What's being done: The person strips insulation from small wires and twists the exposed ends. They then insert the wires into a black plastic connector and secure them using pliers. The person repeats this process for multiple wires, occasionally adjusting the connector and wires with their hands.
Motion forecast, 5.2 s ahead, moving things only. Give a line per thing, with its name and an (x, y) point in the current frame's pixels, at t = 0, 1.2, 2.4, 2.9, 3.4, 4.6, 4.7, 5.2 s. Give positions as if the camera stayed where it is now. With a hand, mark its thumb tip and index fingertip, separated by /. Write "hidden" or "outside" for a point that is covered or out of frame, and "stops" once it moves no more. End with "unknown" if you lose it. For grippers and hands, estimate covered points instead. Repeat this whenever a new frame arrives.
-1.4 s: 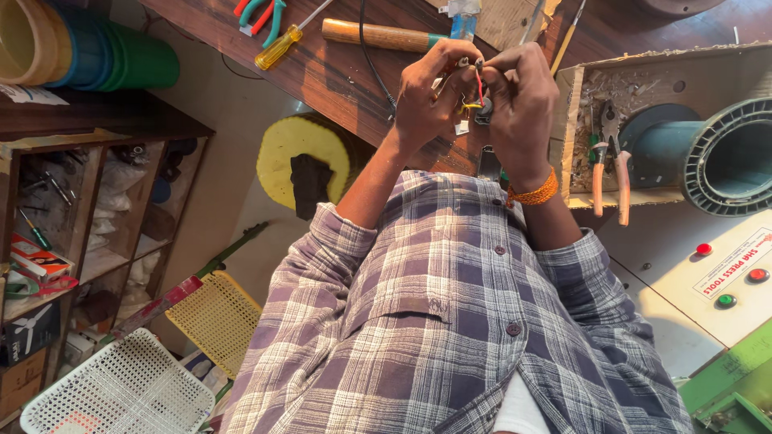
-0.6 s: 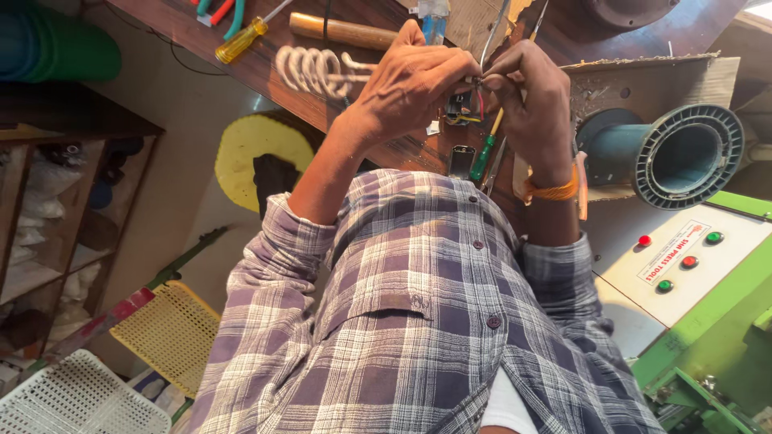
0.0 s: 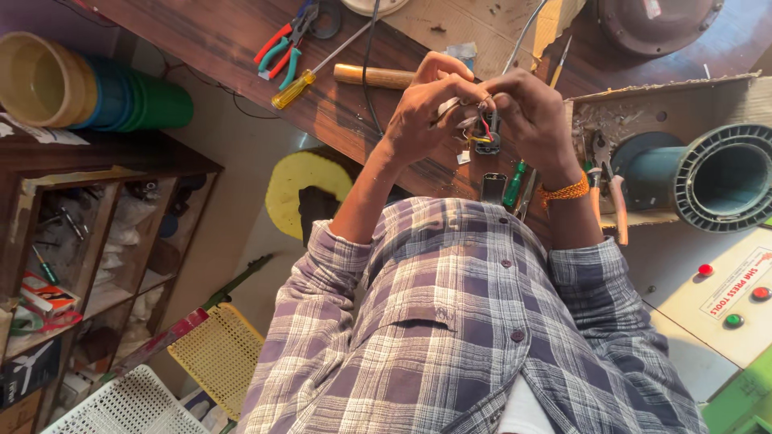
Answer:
coiled metal immersion heating element: (451, 111) (485, 140) (495, 121) (518, 68) (487, 106) (481, 84) (474, 90) (489, 150)
grey power cord with coloured wire ends: (509, 63) (522, 72) (537, 38) (571, 29) (546, 57) (551, 60) (542, 71) (527, 49)
left hand: (481, 110)/(481, 99) (470, 85)/(480, 69) (507, 75)/(513, 36) (520, 66)/(521, 44) (461, 82)/(463, 62) (464, 73)/(456, 72) (459, 77)/(451, 74) (470, 79)/(466, 24)
right hand: (493, 93)/(486, 87) (485, 106)/(483, 100) (503, 82)/(512, 77) (534, 68)/(536, 66) (486, 91)/(487, 92) (476, 89)/(485, 85) (471, 94)/(481, 90) (480, 85)/(473, 83)

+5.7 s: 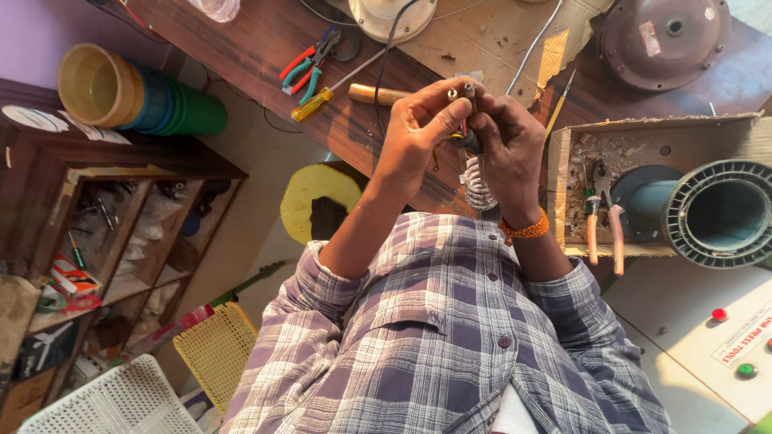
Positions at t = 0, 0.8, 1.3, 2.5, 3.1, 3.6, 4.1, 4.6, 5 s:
coiled metal immersion heating element: (474, 166) (446, 153) (407, 173) (364, 178) (353, 211) (414, 197) (386, 210) (448, 165) (423, 173)
grey power cord with coloured wire ends: (511, 84) (489, 97) (483, 109) (533, 151) (514, 158) (524, 161) (520, 165) (520, 161) (543, 156)
left hand: (462, 104)/(476, 84) (496, 143)/(501, 121) (506, 151)/(512, 127) (472, 147)/(471, 123) (468, 170)/(469, 167) (475, 178)/(478, 176) (483, 172)/(475, 176) (477, 169)/(478, 170) (476, 155)/(476, 148)
right hand: (479, 113)/(472, 107) (510, 136)/(529, 115) (521, 132)/(536, 136) (511, 154)/(524, 135) (509, 164)/(509, 147) (520, 168)/(520, 151) (524, 169)/(519, 153) (522, 165)/(516, 152) (541, 161)/(544, 146)

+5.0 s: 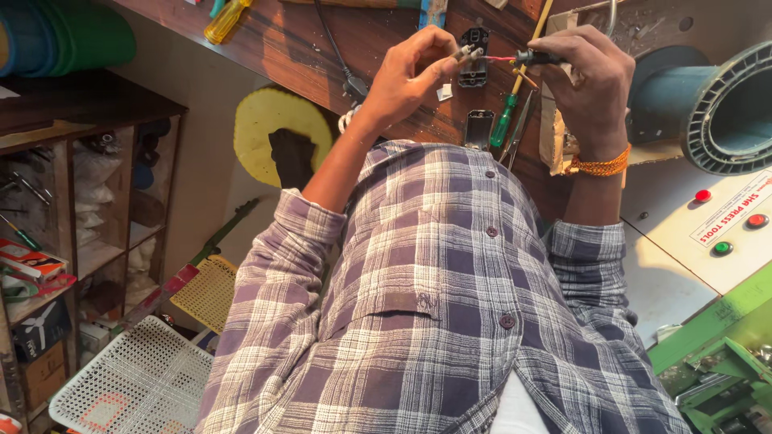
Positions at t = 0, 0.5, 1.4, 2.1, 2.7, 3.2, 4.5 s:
coiled metal immersion heating element: (392, 94) (397, 74) (397, 88) (410, 82) (409, 94) (393, 91) (388, 88)
grey power cord with coloured wire ends: (540, 57) (498, 54) (495, 55) (501, 73) (499, 97) (547, 71) (540, 71)
left hand: (454, 61)/(453, 51) (425, 36)/(425, 3) (428, 48)/(432, 31) (444, 83)/(450, 63) (446, 103)/(453, 82) (472, 91)/(475, 71) (484, 66)/(486, 50)
right hand: (537, 64)/(542, 42) (523, 113)/(515, 110) (621, 59)/(601, 63) (553, 78)/(543, 80) (490, 86)/(481, 82) (583, 53)/(578, 71) (554, 67)/(552, 74)

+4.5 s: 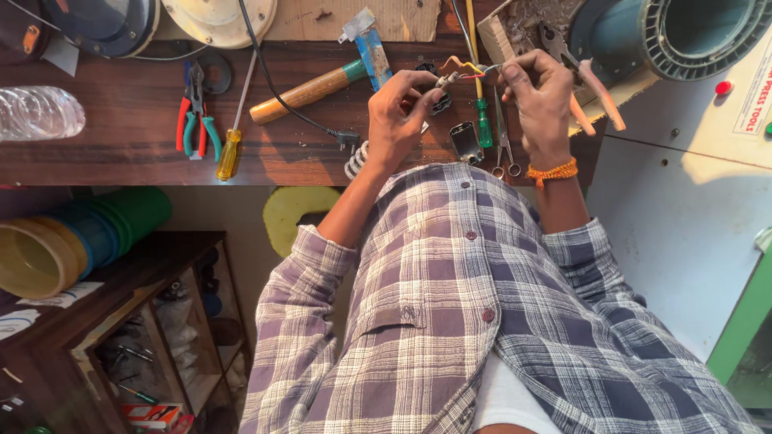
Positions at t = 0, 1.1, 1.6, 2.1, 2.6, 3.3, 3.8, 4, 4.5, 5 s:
coiled metal immersion heating element: (372, 147) (382, 105) (358, 141) (370, 128) (350, 152) (352, 158) (364, 148) stops
grey power cord with coloured wire ends: (492, 69) (458, 60) (470, 50) (448, 64) (460, 46) (473, 45) (466, 52) (466, 57) (456, 62) (473, 54)
left hand: (441, 90)/(436, 78) (430, 32)/(422, 28) (426, 56)/(419, 45) (362, 39)/(361, 44) (434, 70)/(435, 55) (452, 68)/(450, 50) (455, 77)/(452, 70) (444, 74)/(440, 69) (438, 72)/(440, 64) (444, 66)/(437, 45)
right hand: (502, 60)/(504, 66) (444, 58)/(443, 53) (423, 66)/(419, 63) (425, 70)/(425, 72) (434, 60)/(433, 64) (443, 66)/(442, 73) (459, 74)/(459, 71) (460, 64)/(457, 77) (457, 74)/(449, 84) (446, 75)/(443, 78)

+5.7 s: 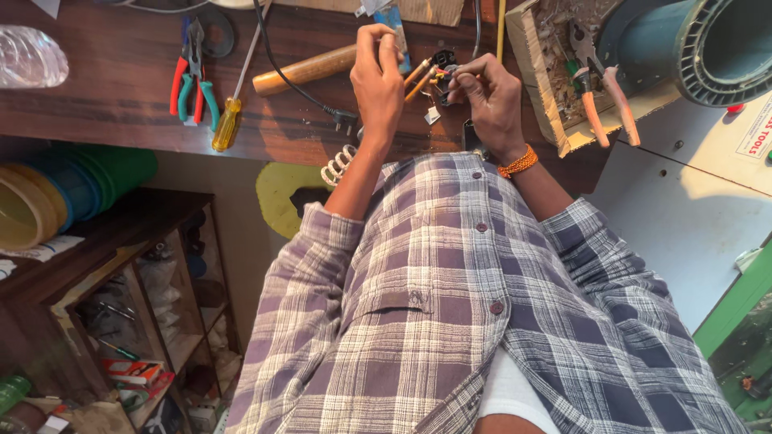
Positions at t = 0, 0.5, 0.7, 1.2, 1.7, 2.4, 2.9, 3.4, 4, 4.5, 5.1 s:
coiled metal immersion heating element: (362, 140) (351, 148) (344, 153) (385, 123) (366, 138) (363, 140) (357, 138) (369, 137) (364, 138) (379, 127) (348, 160)
grey power cord with coloured wire ends: (473, 53) (483, 54) (481, 58) (470, 62) (476, 55) (474, 44) (467, 48) (488, 54) (488, 34) (469, 53) (459, 57)
left hand: (401, 24)/(405, 22) (449, 73)/(447, 65) (450, 75)/(442, 64) (403, 43)/(401, 45) (457, 71)/(453, 64) (458, 63)/(459, 60) (454, 63)/(453, 60) (454, 67)/(454, 59) (451, 56)/(435, 62) (381, 50)/(376, 59) (399, 76)/(396, 69)
right hand: (458, 73)/(457, 78) (449, 79)/(450, 79) (446, 79)/(452, 82) (461, 79)/(458, 86) (458, 74)/(463, 73) (461, 60)/(467, 66) (457, 75)/(459, 68) (459, 64)/(451, 75) (428, 64)/(424, 62) (447, 76)/(443, 84) (449, 82)/(445, 84)

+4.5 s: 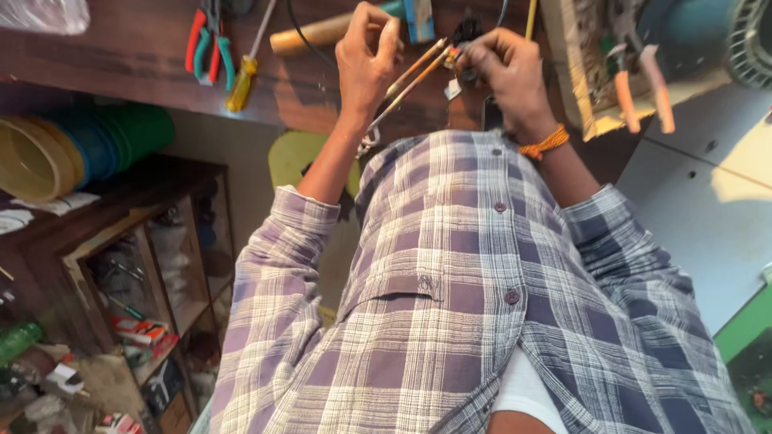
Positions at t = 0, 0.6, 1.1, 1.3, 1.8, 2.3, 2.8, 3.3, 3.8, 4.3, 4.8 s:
coiled metal immersion heating element: (396, 99) (362, 131) (356, 128) (341, 85) (351, 71) (380, 93) (460, 58) (418, 91) (424, 81) (435, 82) (440, 87)
grey power cord with coloured wire ends: (497, 24) (486, 28) outside (481, 3) (495, 53) (501, 23) outside outside (517, 11) (540, 23) (534, 14)
left hand: (404, 13)/(398, 23) (422, 44)/(419, 38) (425, 40)/(429, 23) (448, 48)/(450, 31) (472, 66)/(471, 62) (483, 32)/(473, 20) (485, 39)/(505, 5) (504, 41)/(520, 10) (529, 64)/(536, 19) (551, 70)/(557, 34) (551, 63)/(550, 29)
right hand: (471, 47)/(466, 57) (474, 55)/(468, 58) (458, 42)/(459, 31) (453, 61)/(449, 49) (500, 70)/(504, 59) (511, 61)/(519, 58) (508, 68)/(512, 61) (543, 35)/(556, 19) (537, 58)/(543, 53) (550, 52)/(567, 53) (573, 48)/(583, 42)

